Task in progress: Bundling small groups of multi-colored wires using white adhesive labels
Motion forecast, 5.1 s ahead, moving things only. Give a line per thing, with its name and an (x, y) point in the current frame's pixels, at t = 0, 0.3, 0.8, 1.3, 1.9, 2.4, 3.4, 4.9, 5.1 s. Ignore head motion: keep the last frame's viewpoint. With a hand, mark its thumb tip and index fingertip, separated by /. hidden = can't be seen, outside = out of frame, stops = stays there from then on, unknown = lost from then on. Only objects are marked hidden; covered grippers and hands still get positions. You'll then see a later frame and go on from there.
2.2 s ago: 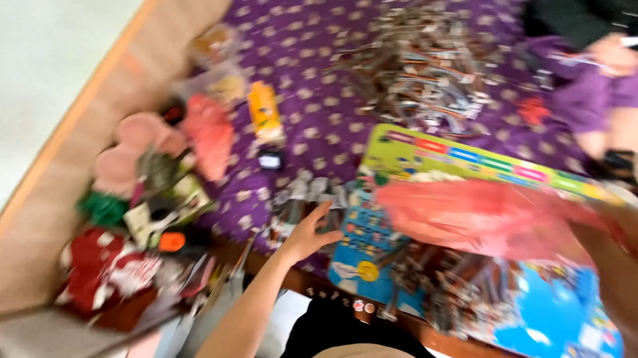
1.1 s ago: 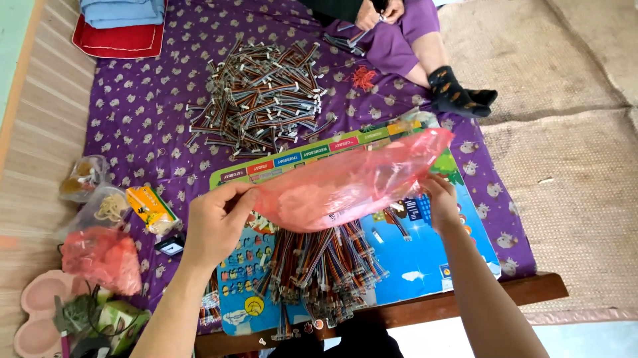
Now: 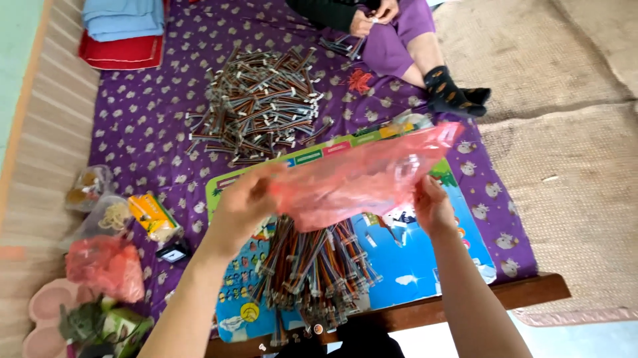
pink plastic bag with white sticker: (359, 179) (358, 176) (386, 158) (384, 167) (382, 143) (365, 152) (366, 146) (169, 320) (170, 322)
left hand: (288, 197)/(284, 168) (306, 209)/(300, 210) (317, 176)/(320, 177) (321, 195)/(313, 187) (289, 201)/(290, 196) (298, 200)/(297, 193) (285, 191)/(291, 199) (158, 351)/(162, 351) (158, 344)/(163, 330)
right hand: (426, 178)/(422, 176) (426, 177)/(422, 175) (416, 171)/(412, 169) (414, 171)/(409, 169) (413, 165)/(408, 163) (414, 156)/(408, 155) (419, 147)/(414, 144) (124, 310)/(118, 329) (157, 313)/(155, 330)

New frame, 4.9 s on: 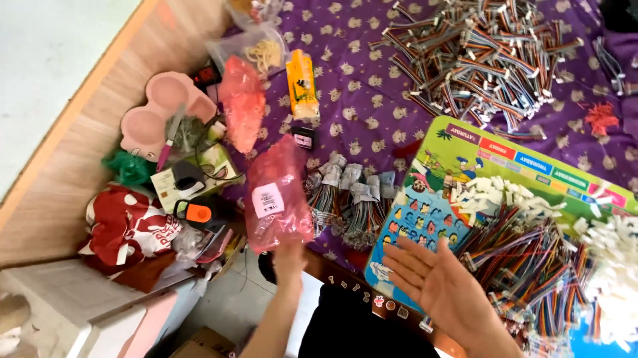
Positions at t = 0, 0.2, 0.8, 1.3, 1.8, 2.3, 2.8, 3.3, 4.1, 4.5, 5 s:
multi-colored ribbon wire: hidden hidden hidden hidden hidden hidden hidden (607, 330) outside outside outside
left hand: (302, 237)/(295, 235) (371, 262)/(371, 246) (354, 226)/(349, 201) (496, 271)/(481, 262) (496, 198)/(489, 193) (512, 228)/(503, 224) (557, 316)/(514, 291) (599, 335)/(582, 337) outside outside outside
right hand: (445, 239)/(402, 242) (420, 246)/(379, 248) (546, 315)/(532, 296) (613, 322)/(612, 311) outside outside/(636, 269) outside (630, 345)/(597, 329) outside outside outside

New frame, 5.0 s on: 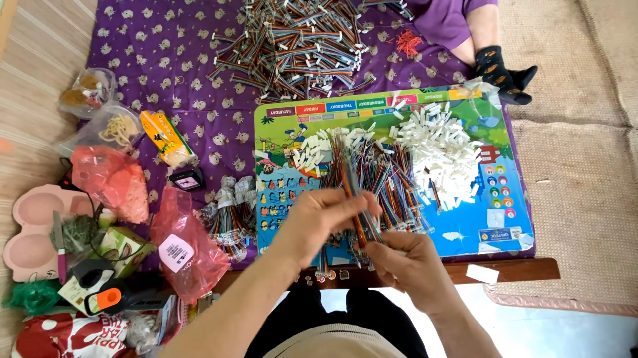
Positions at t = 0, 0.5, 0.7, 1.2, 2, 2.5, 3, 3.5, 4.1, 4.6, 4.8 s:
handful of white plastic connectors: hidden hidden hidden (395, 225) (400, 235) (395, 238) (392, 241) (390, 237) (388, 232) (391, 233) (388, 243)
multi-colored ribbon wire: (355, 204) (354, 242) (352, 247) (356, 267) (347, 248) (343, 249) (340, 254) (329, 251) stops
left hand: (362, 201)/(374, 202) (377, 204)/(381, 218) (387, 218)/(383, 232) (376, 226)/(372, 232) (374, 229)/(376, 236) (367, 231)/(356, 245) (364, 235)/(368, 239) (362, 227)/(365, 238) (355, 230)/(362, 234) (354, 235)/(359, 242) (352, 237)/(359, 241)
right hand: (367, 248)/(386, 271) (391, 222)/(375, 228) (380, 206)/(370, 202) (357, 208)/(354, 206) (375, 200)/(371, 219) (369, 204)/(380, 234) (369, 205)/(378, 236) (363, 204)/(368, 229) (375, 211)/(356, 204) (368, 214)/(362, 211) (365, 226)/(360, 234)

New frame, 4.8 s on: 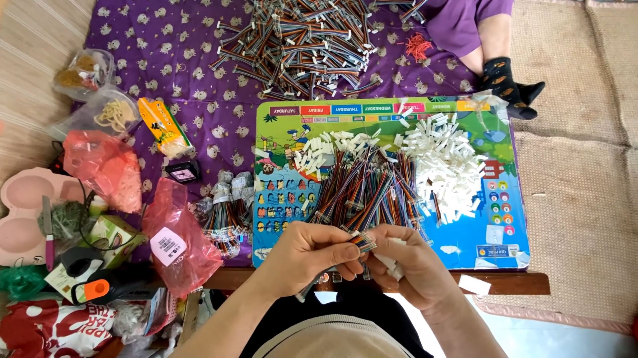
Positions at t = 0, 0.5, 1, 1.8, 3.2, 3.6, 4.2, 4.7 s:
handful of white plastic connectors: (392, 259) (408, 264) (413, 266) (409, 268) (408, 265) (408, 263) (408, 258) (404, 243)
multi-colored ribbon wire: (331, 266) (312, 274) (309, 273) (306, 278) (303, 278) (302, 274) (301, 274) (303, 265)
left hand: (357, 253)/(364, 257) (360, 269)/(356, 278) (361, 272)/(353, 283) (359, 280)/(351, 291) (357, 273)/(348, 285) (358, 272)/(346, 283) (358, 264)/(345, 279) (359, 252)/(342, 267)
right hand: (369, 239)/(364, 247) (379, 261)/(371, 251) (385, 267)/(376, 253) (381, 274)/(376, 260) (376, 266)/(366, 253) (375, 262)/(365, 254) (375, 259)/(372, 255) (370, 247)/(367, 243)

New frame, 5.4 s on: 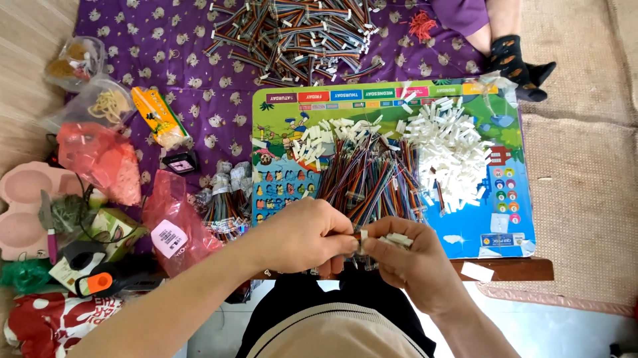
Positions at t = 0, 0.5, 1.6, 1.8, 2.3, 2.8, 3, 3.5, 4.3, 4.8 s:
multi-colored ribbon wire: (302, 261) (315, 239) (284, 186) stops
white adhesive label sheet: hidden hidden hidden hidden hidden (443, 274) (446, 222) (411, 222) (362, 231) (368, 245)
left hand: (357, 247)/(339, 266) (355, 234)/(333, 249) (359, 305)/(366, 304) (378, 298)/(380, 285) unknown
right hand: (363, 244)/(364, 243) (367, 231)/(370, 241) (471, 194)/(461, 193) (482, 200)/(473, 192) (501, 211)/(499, 194) (502, 193)/(498, 177) (478, 190)/(466, 177) (414, 195)/(402, 201) (374, 205)/(373, 221) (390, 214)/(387, 208)

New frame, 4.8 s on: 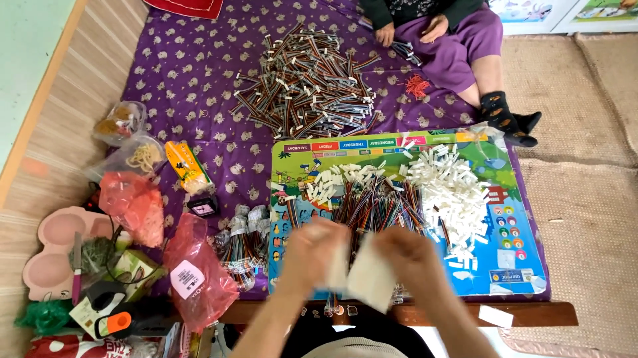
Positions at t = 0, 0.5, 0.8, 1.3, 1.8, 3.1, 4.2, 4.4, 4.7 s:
white adhesive label sheet: (372, 273) (365, 261) (285, 254) (285, 272) stops
small white adhesive label: (337, 264) (310, 216) (306, 212) (306, 212) (310, 210) (374, 216) (393, 218) (389, 217) (379, 212)
left hand: (328, 233)/(331, 235) (333, 218)/(324, 206) (290, 260)/(292, 258) (309, 216)/(292, 199) (306, 204)/(296, 191) (345, 213)/(350, 211) (379, 223)/(378, 231) (382, 227)/(379, 234) (384, 227)/(382, 227)
right hand: (392, 247)/(389, 241) (386, 240)/(379, 239) (349, 246)/(344, 236) (371, 223)/(363, 218) (375, 229)/(365, 215) (381, 206)/(374, 208) (379, 224)/(374, 212) (383, 228)/(379, 206) (388, 233)/(383, 224)

